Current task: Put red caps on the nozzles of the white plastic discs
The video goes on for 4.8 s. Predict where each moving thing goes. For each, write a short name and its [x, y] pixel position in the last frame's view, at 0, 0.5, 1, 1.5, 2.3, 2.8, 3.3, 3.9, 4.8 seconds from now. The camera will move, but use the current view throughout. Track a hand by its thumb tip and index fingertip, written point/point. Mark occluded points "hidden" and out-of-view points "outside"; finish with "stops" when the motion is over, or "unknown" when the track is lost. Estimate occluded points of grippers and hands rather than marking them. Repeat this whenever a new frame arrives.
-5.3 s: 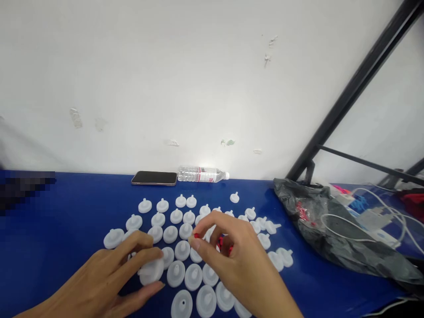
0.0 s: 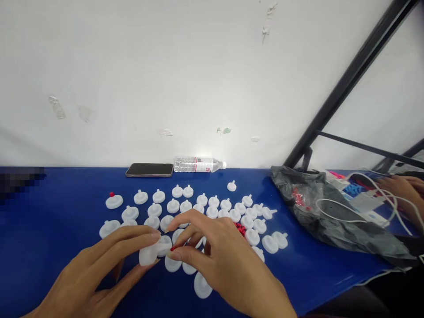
white plastic nozzle disc: [149, 254] [142, 260] [134, 265] [116, 197] [91, 202] hidden hidden [85, 203] [85, 203]
white plastic nozzle disc: [130, 213] [130, 213] [130, 213] [130, 213] [130, 213] [128, 212] [113, 213] [130, 214] [130, 245]
small red cap: [173, 249] [150, 222] [135, 203] [122, 188] [86, 195] [85, 195] stops
left hand: [144, 257]/[153, 242] [136, 260]/[147, 242] [128, 271]/[138, 246] [125, 199]/[128, 187] [108, 192]/[106, 187] [133, 203]/[131, 207] [118, 196]/[127, 201] [138, 221]/[141, 193] unknown
right hand: [169, 248]/[159, 234] [146, 248]/[156, 238] [83, 298]/[114, 235] [178, 207]/[176, 204] [194, 204]/[181, 212] [200, 204]/[190, 216] [240, 232]/[232, 237] [236, 220]/[229, 228] [136, 253]/[146, 251]

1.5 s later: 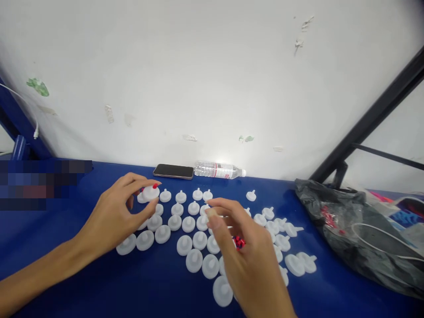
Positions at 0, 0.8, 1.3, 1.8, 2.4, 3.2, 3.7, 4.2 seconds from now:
white plastic nozzle disc: [150, 193] [126, 194] hidden hidden [130, 195] stops
white plastic nozzle disc: [158, 209] [158, 209] [158, 207] [150, 206] [163, 209] [167, 237] [172, 267] hidden
small red cap: [155, 185] [123, 188] [124, 188] stops
small red cap: hidden hidden hidden hidden hidden [190, 241] [176, 286] hidden
left hand: [157, 195]/[158, 185] [139, 187]/[137, 182] [162, 200]/[158, 203] [154, 192]/[157, 197] [166, 217]/[170, 192] unknown
right hand: [206, 209]/[202, 206] [223, 208]/[208, 214] [228, 209]/[216, 219] [261, 244]/[252, 248] [257, 231]/[249, 238] [172, 245]/[178, 245] [140, 314]/[157, 270] [166, 242]/[175, 218]

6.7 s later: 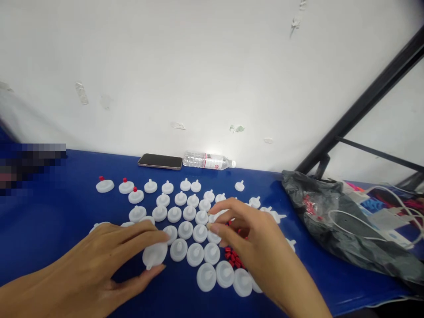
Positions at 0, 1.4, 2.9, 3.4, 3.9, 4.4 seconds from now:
white plastic nozzle disc: [155, 254] [141, 263] [113, 203] stops
white plastic nozzle disc: [99, 227] [99, 227] hidden hidden hidden [157, 246]
left hand: [151, 258]/[163, 240] [140, 268]/[152, 237] unknown
right hand: [208, 224]/[204, 221] [106, 273]/[135, 220] [236, 238]/[226, 239] [234, 227]/[227, 236] [183, 242]/[177, 246] [158, 245]/[164, 250]

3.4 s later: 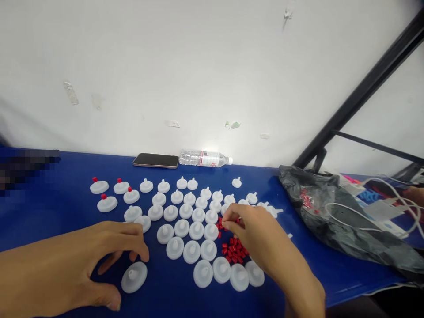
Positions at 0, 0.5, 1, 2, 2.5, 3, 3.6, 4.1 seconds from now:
white plastic nozzle disc: hidden hidden [149, 245] [147, 235] [146, 249] [144, 270] [139, 241] [115, 202]
small red cap: hidden hidden [163, 241] [160, 237] [157, 245] [142, 294] [131, 258] [116, 196]
right hand: [230, 223]/[223, 233] [176, 240]/[170, 244] [150, 244]/[156, 249] [146, 243]/[150, 230] [140, 266]/[154, 212] outside/[127, 233] [123, 282]/[148, 209] [164, 232]/[161, 203]

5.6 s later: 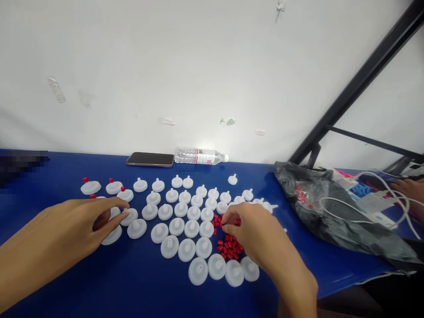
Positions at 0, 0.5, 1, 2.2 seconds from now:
white plastic nozzle disc: [129, 216] [135, 232] [145, 260] [130, 246]
right hand: [233, 225]/[223, 230] [227, 224]/[219, 225] [227, 220]/[219, 228] [221, 219]/[214, 224]

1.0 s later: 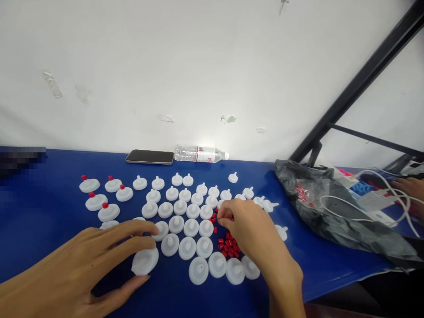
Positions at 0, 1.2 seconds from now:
white plastic nozzle disc: [145, 260] [130, 246]
left hand: [135, 257]/[156, 238] [136, 246]/[153, 230]

